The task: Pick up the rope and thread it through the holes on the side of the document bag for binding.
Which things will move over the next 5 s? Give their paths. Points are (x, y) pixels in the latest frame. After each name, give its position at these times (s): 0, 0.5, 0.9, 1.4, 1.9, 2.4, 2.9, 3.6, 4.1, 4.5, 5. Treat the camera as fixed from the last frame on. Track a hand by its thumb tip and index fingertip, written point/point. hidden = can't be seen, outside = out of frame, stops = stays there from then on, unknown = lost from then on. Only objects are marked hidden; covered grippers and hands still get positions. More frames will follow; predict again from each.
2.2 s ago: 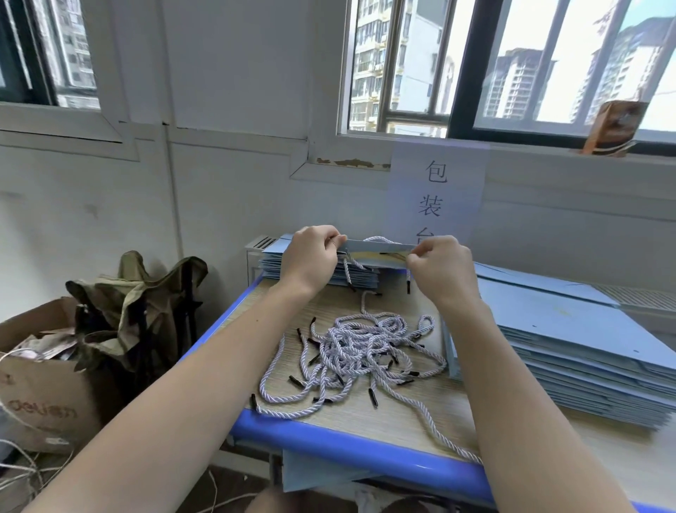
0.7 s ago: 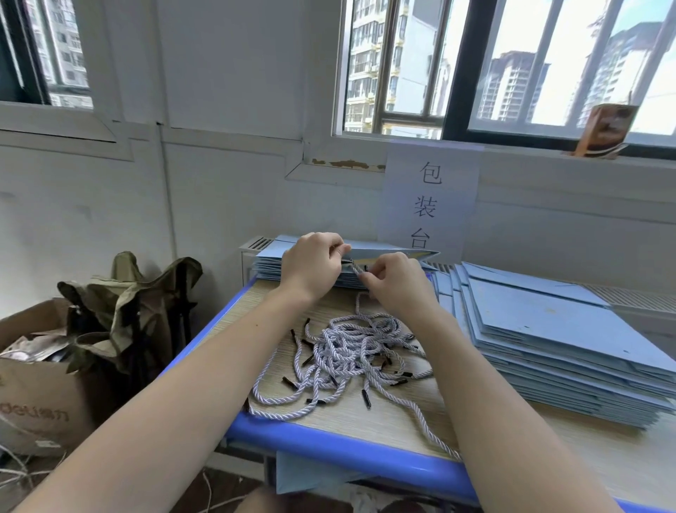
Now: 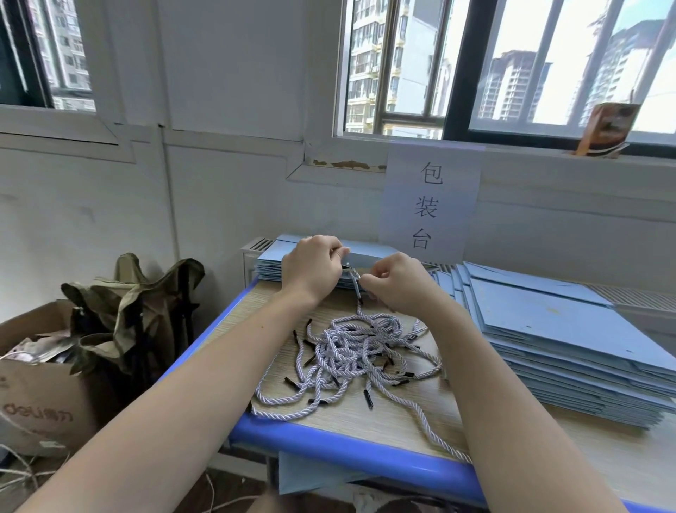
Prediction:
light blue paper document bag: (368, 252) (367, 253) (372, 255) (371, 252) (380, 248) (373, 252) (382, 252) (372, 257) stops
silver twisted rope with black tips: (355, 278) (355, 277) (346, 278) (362, 279) (359, 265) (364, 265) (367, 271) (366, 266) (373, 269) (377, 257) (376, 260)
left hand: (342, 243)/(342, 252) (339, 239)/(340, 248) (332, 240)/(332, 248) (350, 245)/(350, 252) (345, 237)/(344, 248) (352, 242)/(351, 251) (351, 241)/(350, 250) (358, 250)/(359, 255) (366, 278)/(372, 259) (351, 264)/(365, 240) (336, 262)/(347, 252)
right hand: (364, 277)/(378, 294) (389, 272)/(381, 286) (363, 299)/(368, 317) (376, 265)/(380, 275) (357, 268)/(377, 299) (389, 253)/(392, 274) (428, 254)/(429, 251) (377, 268)/(380, 263) (394, 273)/(392, 268) (394, 272)/(390, 260) (408, 267)/(399, 261)

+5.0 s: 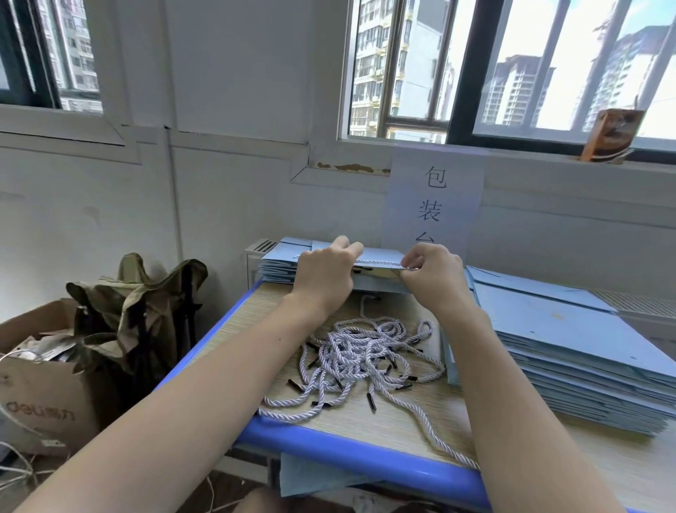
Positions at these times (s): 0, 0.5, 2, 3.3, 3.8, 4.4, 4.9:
light blue paper document bag: (379, 258) (385, 258) (359, 245) (339, 254) (286, 249) stops
light blue paper document bag: (555, 317) (555, 317) (555, 317) (555, 317) (522, 308) (427, 262) (359, 244)
silver twisted rope with black tips: (379, 263) (388, 263) (376, 249) hidden hidden hidden hidden
left hand: (339, 265)/(351, 255) (351, 269)/(375, 250) (345, 258)/(356, 219) (347, 271)/(333, 252) (369, 269)/(368, 241) (354, 265)/(370, 229) (319, 234)/(326, 240)
right hand: (412, 270)/(402, 264) (413, 267)/(404, 263) (387, 259)/(378, 250) (400, 271)/(407, 263) (423, 296)/(424, 276) (376, 275)/(354, 267) (401, 266)/(386, 239)

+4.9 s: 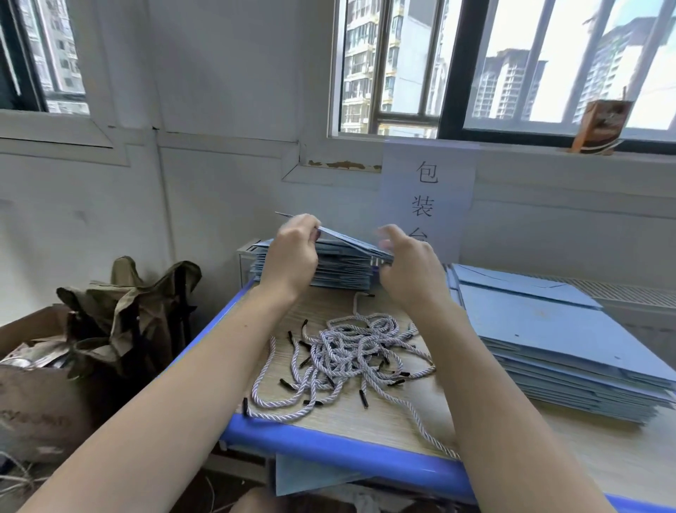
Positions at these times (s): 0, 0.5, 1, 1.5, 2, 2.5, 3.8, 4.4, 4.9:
light blue paper document bag: (349, 241) (362, 256) (357, 254) (358, 254) (358, 252) (357, 252) (364, 259) (365, 259) (357, 261)
silver twisted rope with black tips: hidden hidden (365, 312) (366, 277) (363, 286) (360, 290) (382, 298) (380, 269) (384, 267)
left hand: (309, 233)/(317, 238) (366, 267)/(358, 261) (344, 254)/(344, 265) (338, 249)/(341, 256) (341, 250)/(343, 256) (342, 254)/(342, 259) (352, 281)/(344, 279) (361, 286)/(349, 283) (359, 287)/(351, 270)
right hand: (393, 262)/(377, 236) (375, 271)/(384, 255) (375, 309)/(375, 311) (393, 248)/(389, 250) (368, 292)/(370, 276) (367, 270)/(377, 277) (376, 277)/(376, 280) (383, 263)/(373, 263) (375, 265)/(368, 268)

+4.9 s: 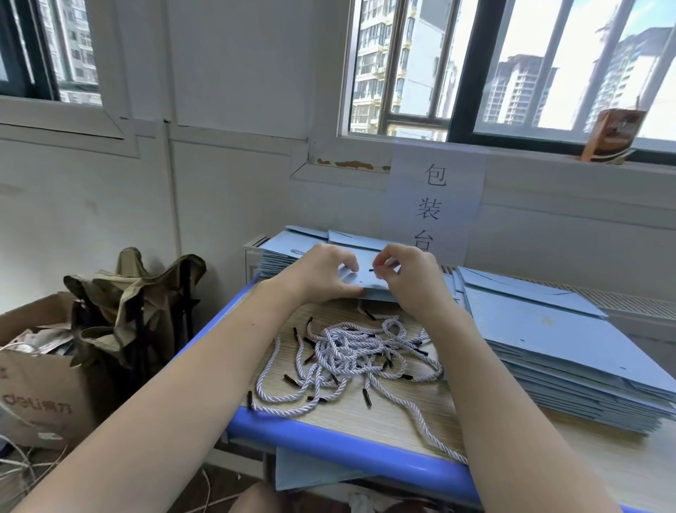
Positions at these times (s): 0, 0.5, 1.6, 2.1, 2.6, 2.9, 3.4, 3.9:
silver twisted rope with black tips: (391, 268) (375, 274) (392, 252) stops
left hand: (364, 287)/(357, 269) (367, 288)/(351, 271) (353, 247)/(352, 242) (375, 249)/(358, 247) (360, 246)/(357, 249) (360, 251)/(357, 257) (356, 241)/(355, 250) (350, 242)/(350, 243)
right hand: (381, 265)/(374, 268) (366, 275)/(358, 280) (381, 251)/(369, 246) (385, 251)/(369, 242) (378, 251)/(372, 246) (380, 252)/(375, 248) (380, 253)/(379, 254) (369, 268)/(379, 247)

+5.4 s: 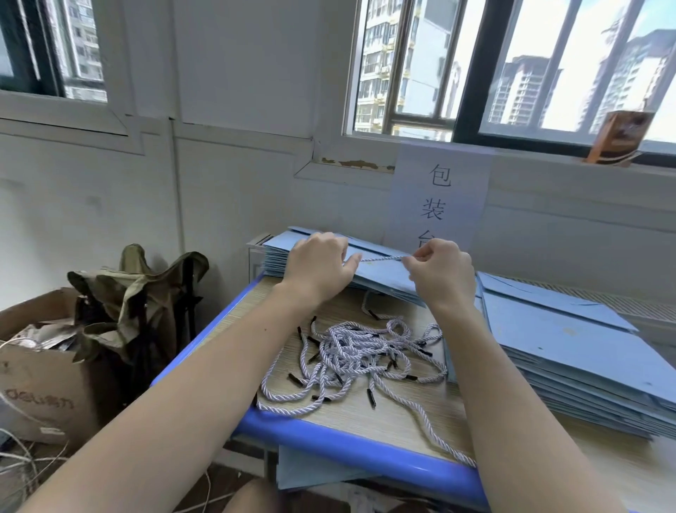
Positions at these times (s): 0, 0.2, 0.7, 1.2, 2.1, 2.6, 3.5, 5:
light blue paper document bag: (379, 267) (381, 269) (389, 257) (344, 246) (345, 253) (350, 250) (350, 249) (367, 254)
silver twisted rope with black tips: (380, 259) (385, 263) (405, 248) (362, 255) (367, 247) (368, 276) (366, 272) (378, 266)
left hand: (357, 249)/(338, 259) (362, 250)/(341, 260) (341, 259)/(374, 246) (334, 260)/(339, 235) (350, 298)/(351, 280) (355, 288)/(350, 282) (361, 279)/(347, 283) (367, 260)/(352, 267)
right hand: (413, 259)/(413, 258) (423, 267)/(424, 264) (433, 226)/(424, 238) (393, 233)/(383, 254) (386, 242)/(385, 266) (380, 277)/(366, 275) (379, 275)/(369, 268) (371, 266)/(375, 282)

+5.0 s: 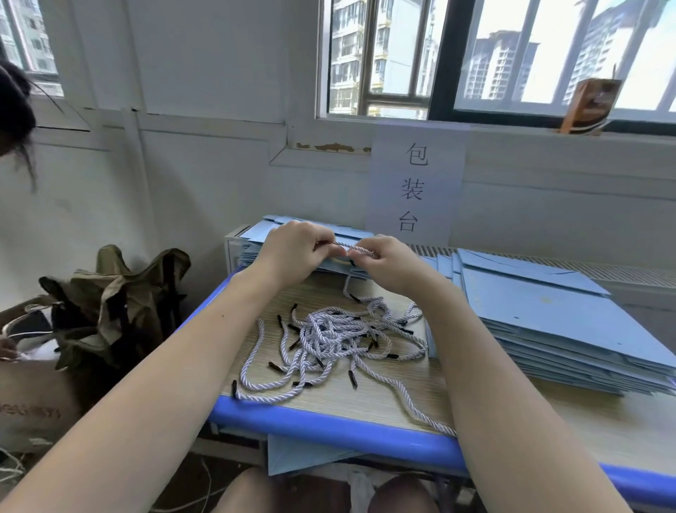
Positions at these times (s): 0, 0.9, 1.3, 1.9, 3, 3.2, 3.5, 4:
light blue paper document bag: (344, 238) (348, 236) (337, 217) (330, 229) (354, 234) (356, 232) (359, 235) (356, 240)
silver twisted rope with black tips: (356, 249) (359, 238) (377, 227) (359, 234) (363, 242) (371, 243) (369, 244) (362, 241)
left hand: (345, 244)/(331, 252) (350, 237)/(339, 222) (361, 255)/(353, 250) (348, 251)/(355, 249) (353, 259)/(350, 262) (362, 256)/(362, 256) (358, 253)/(354, 257) (341, 281)/(332, 283)
right hand: (350, 249)/(354, 265) (365, 239)/(364, 258) (384, 233)/(388, 252) (366, 237)/(369, 255) (381, 243)/(385, 255) (386, 241)/(386, 251) (383, 244)/(385, 254) (385, 247)/(384, 261)

